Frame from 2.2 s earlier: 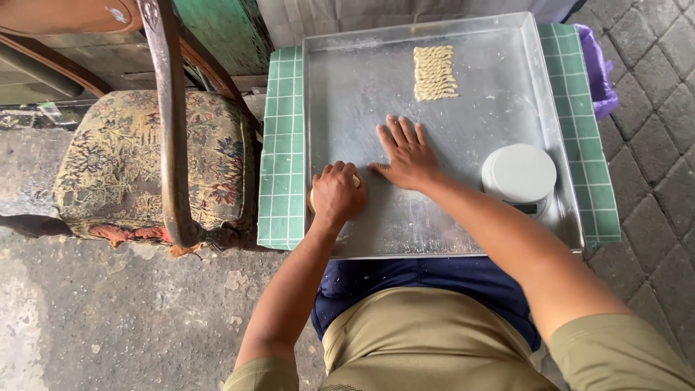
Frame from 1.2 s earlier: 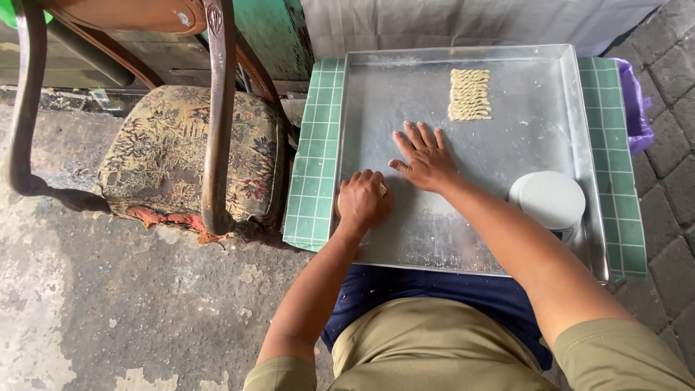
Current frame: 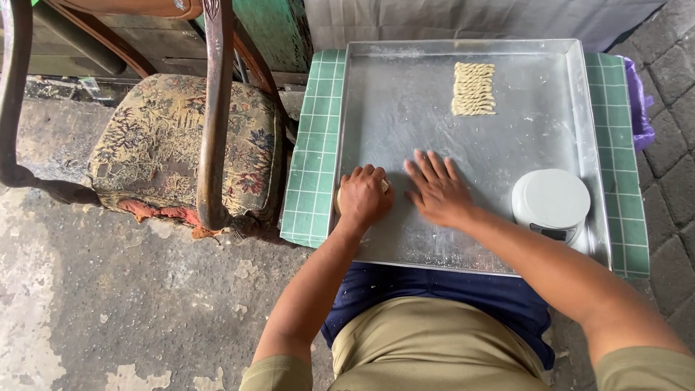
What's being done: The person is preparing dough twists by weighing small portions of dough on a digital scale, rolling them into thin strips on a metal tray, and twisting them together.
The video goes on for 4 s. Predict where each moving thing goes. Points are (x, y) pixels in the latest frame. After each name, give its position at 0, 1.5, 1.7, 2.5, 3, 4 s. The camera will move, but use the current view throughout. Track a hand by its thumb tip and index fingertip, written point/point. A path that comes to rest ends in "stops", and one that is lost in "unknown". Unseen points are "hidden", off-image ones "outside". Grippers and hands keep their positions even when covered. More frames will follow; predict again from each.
thin dough strip: hidden hidden (445, 174) (444, 175) (443, 175) (452, 194)
left hand: (385, 186)/(382, 181) (363, 158)/(369, 144) (381, 159)/(382, 146) (436, 197)/(436, 171) (433, 203)/(435, 175) (447, 227)/(445, 194)
right hand: (407, 193)/(406, 164) (401, 191)/(408, 152) (441, 116)/(429, 109) (447, 193)/(446, 164) (450, 201)/(449, 172) (457, 224)/(460, 196)

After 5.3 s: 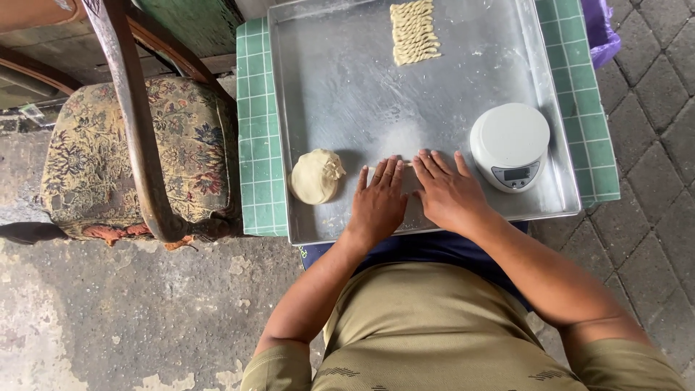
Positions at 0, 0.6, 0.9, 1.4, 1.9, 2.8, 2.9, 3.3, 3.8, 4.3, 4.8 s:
thin dough strip: (408, 163) (410, 165) (410, 168) (410, 173) (409, 158) (411, 172) (413, 172) (410, 176) (410, 177) (404, 178) (405, 183)
left hand: (406, 197)/(401, 164) (406, 198)/(398, 166) (405, 202)/(396, 169) (402, 213)/(391, 178) (403, 170)/(388, 136) (403, 196)/(388, 164) (389, 192)/(376, 161) (373, 194)/(371, 179) (376, 186)/(374, 186) (387, 193)/(382, 194) (404, 195)/(403, 180)
right hand: (417, 190)/(414, 159) (415, 193)/(419, 163) (418, 197)/(422, 167) (424, 205)/(428, 175) (423, 154)/(431, 122) (426, 190)/(432, 160) (444, 179)/(449, 149) (446, 189)/(448, 171) (447, 182)/(448, 182) (426, 193)/(425, 190) (405, 203)/(409, 194)

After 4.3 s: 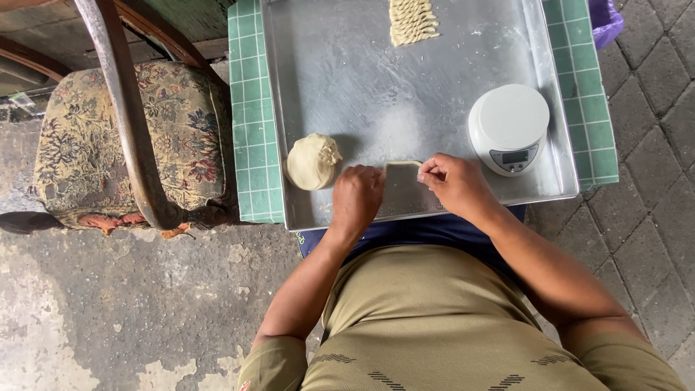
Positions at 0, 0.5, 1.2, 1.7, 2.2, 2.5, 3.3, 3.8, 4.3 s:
thin dough strip: (402, 163) (403, 168) (413, 175) (409, 180) (407, 181) (410, 181) (407, 180) (404, 151) (418, 56)
left hand: (385, 179)/(380, 179) (401, 180)/(401, 165) (404, 164)/(406, 165) (398, 184)/(395, 181) (393, 188)/(392, 178) (396, 185)/(393, 182) (392, 191)/(394, 186) (391, 157)/(391, 151) (403, 50)/(407, 47)
right hand: (424, 178)/(423, 175) (402, 188)/(406, 179) (419, 185)/(419, 181) (421, 184)/(422, 177) (423, 179)/(430, 178) (428, 178)/(428, 172) (418, 176)/(424, 175) (424, 152)/(421, 151) (429, 49)/(430, 48)

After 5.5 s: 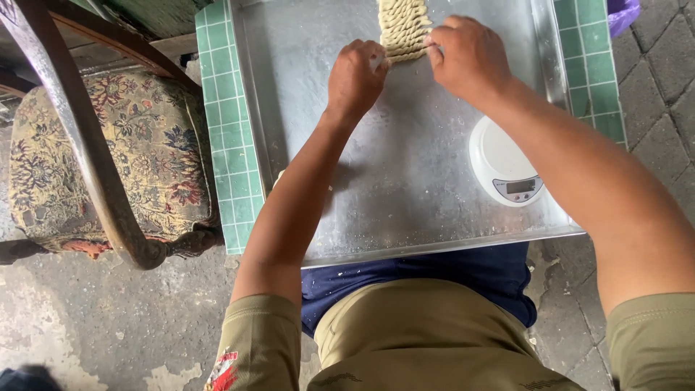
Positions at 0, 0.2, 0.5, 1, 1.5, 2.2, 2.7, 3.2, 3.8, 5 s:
large dough ball: (301, 188) (301, 188) (301, 188) (297, 188) (295, 193) (303, 207) (310, 203) (311, 193) (312, 193) (318, 205)
left hand: (385, 62)/(382, 55) (365, 107)/(362, 87) (330, 183)/(305, 139) (320, 190)/(305, 168) (306, 187)/(293, 169) (307, 184)/(296, 207) (331, 210)/(314, 188) (327, 192)/(313, 177) (326, 192)/(312, 175) (345, 200)/(298, 153)
right hand: (433, 48)/(434, 46) (409, 124)/(408, 115) (386, 257)/(387, 241) (378, 274)/(391, 264) (377, 277)/(390, 271) (377, 277)/(389, 271) (376, 279)/(391, 271) (376, 277)/(389, 269) (376, 278)/(391, 271) (472, 191)/(472, 156)

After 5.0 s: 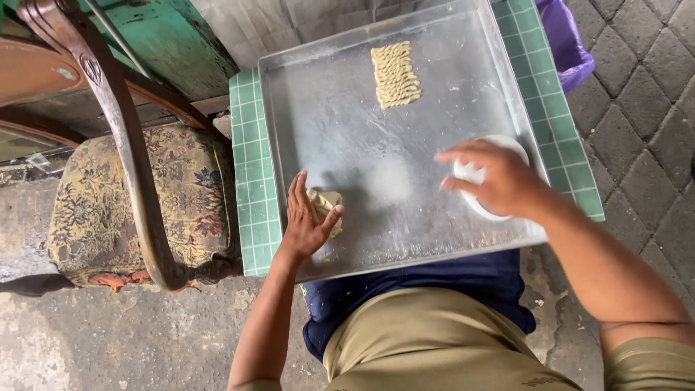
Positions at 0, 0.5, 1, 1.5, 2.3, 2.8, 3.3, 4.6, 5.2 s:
left hand: (345, 204)/(305, 170) (280, 156)/(267, 144) (245, 152)/(227, 158) (243, 154)/(225, 160) (230, 162)/(214, 157) (348, 231)/(323, 179) (327, 221)/(331, 198) (342, 223)/(310, 171) (334, 212)/(319, 194)
right hand: (444, 186)/(441, 159) (551, 68)/(565, 64) (530, 67)/(550, 74) (528, 64)/(541, 79) (529, 69)/(540, 83) (530, 72)/(537, 87) (532, 78)/(547, 82) (385, 275)/(385, 238) (385, 276)/(384, 238)

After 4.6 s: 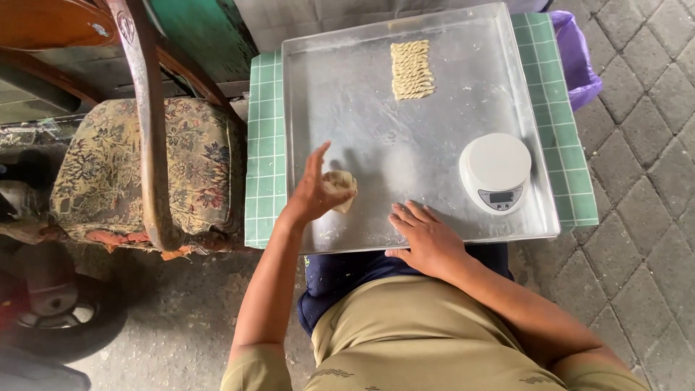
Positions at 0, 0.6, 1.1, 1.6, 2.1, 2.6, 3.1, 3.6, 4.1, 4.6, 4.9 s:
large dough ball: (337, 191) (336, 186) (345, 186) (344, 186) (344, 188) (346, 188) (319, 179) (321, 195) stops
small dough piece: hidden hidden hidden hidden (386, 205) (407, 218) (408, 215) (405, 216) (410, 223) (434, 224) hidden
left hand: (353, 197)/(330, 144) (347, 186)/(335, 167) (356, 195)/(356, 174) (356, 197)/(351, 181) (352, 196)/(346, 177) (357, 197)/(357, 177) (325, 174)/(314, 166) (330, 188)/(325, 168) (340, 190)/(331, 190) (339, 187)/(330, 187) (351, 196)/(331, 167)
right hand: (388, 253)/(392, 218) (388, 253)/(391, 218) (389, 253)/(391, 217) (355, 194)/(355, 182) (384, 208)/(386, 201) (403, 221)/(403, 215) (404, 218)/(400, 209) (401, 217)/(399, 213) (404, 213)/(403, 214) (427, 230)/(425, 219) (487, 171)/(492, 163)

